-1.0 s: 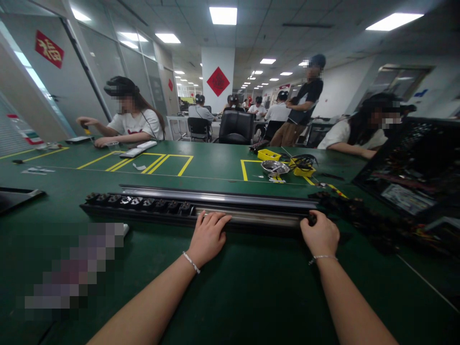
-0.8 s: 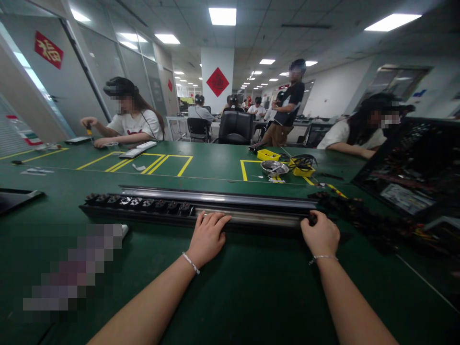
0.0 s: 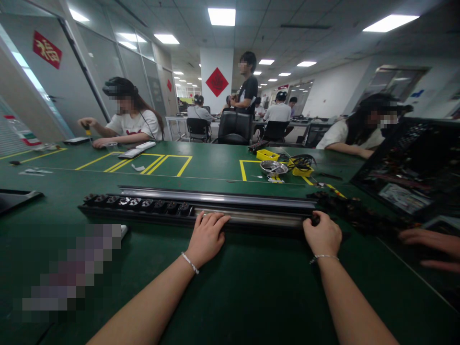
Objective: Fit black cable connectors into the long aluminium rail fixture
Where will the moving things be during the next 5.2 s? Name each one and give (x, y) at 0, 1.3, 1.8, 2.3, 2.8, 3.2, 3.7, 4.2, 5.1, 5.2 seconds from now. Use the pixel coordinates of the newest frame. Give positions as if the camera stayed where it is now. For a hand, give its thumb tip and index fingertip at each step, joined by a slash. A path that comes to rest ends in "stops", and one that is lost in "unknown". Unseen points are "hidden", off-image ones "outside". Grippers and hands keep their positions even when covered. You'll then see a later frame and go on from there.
black cable connector: (315, 219) (321, 220) (325, 221) (327, 221) (330, 222) (331, 222) (334, 222) (339, 223) (352, 226) (353, 226)
right hand: (309, 219)/(313, 213) (315, 219)/(319, 214) (318, 220)/(323, 215) (320, 220)/(325, 215) (322, 220)/(328, 216) (323, 220)/(329, 216) (325, 220)/(330, 216) (329, 221)/(338, 217) (340, 222)/(350, 220) (340, 222)/(351, 221)

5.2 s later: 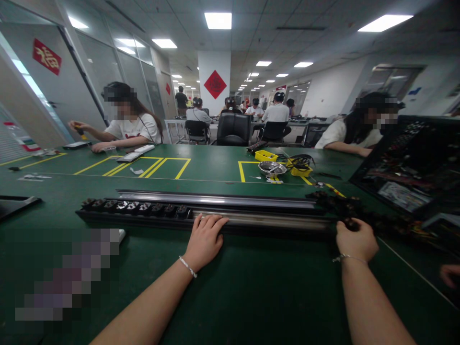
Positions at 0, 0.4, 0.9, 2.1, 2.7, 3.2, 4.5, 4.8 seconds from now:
black cable connector: (352, 225) (355, 226) (367, 236) (368, 243) stops
black cable connector: (182, 212) (182, 212) (182, 212) (183, 210) (188, 211) (191, 212) (195, 215) (199, 216)
left hand: (220, 235)/(229, 220) (220, 234)/(229, 220) (220, 234)/(229, 220) (189, 212)/(176, 203) (191, 213)/(184, 206) (193, 214)/(188, 207) (197, 217)/(194, 211) (200, 218)/(197, 211)
right hand: (339, 222)/(350, 220) (341, 222)/(352, 220) (356, 237)/(363, 233) (283, 219)/(280, 212) (284, 219)/(280, 213) (287, 221)/(279, 211) (288, 225)/(283, 218) (289, 224)/(283, 218)

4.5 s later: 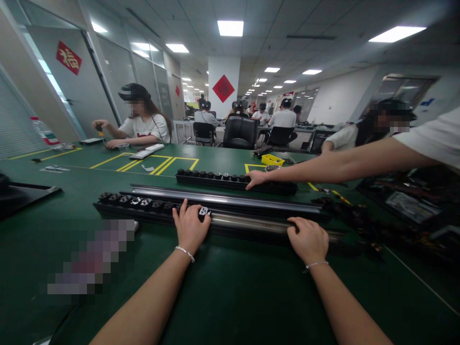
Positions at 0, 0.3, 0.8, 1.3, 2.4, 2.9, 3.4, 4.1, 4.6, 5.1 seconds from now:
black cable connector: (204, 213) (208, 213) (211, 214) (213, 214) (217, 214) (221, 214) (223, 215) (227, 216) (229, 217) (232, 218)
left hand: (206, 215)/(203, 208) (210, 215)/(207, 209) (213, 216)/(210, 209) (216, 215)/(212, 209) (220, 217)/(213, 213) (218, 216)/(216, 217) (216, 216)/(219, 217) (220, 219)/(223, 217) (221, 221)/(224, 217) (224, 221)/(226, 217)

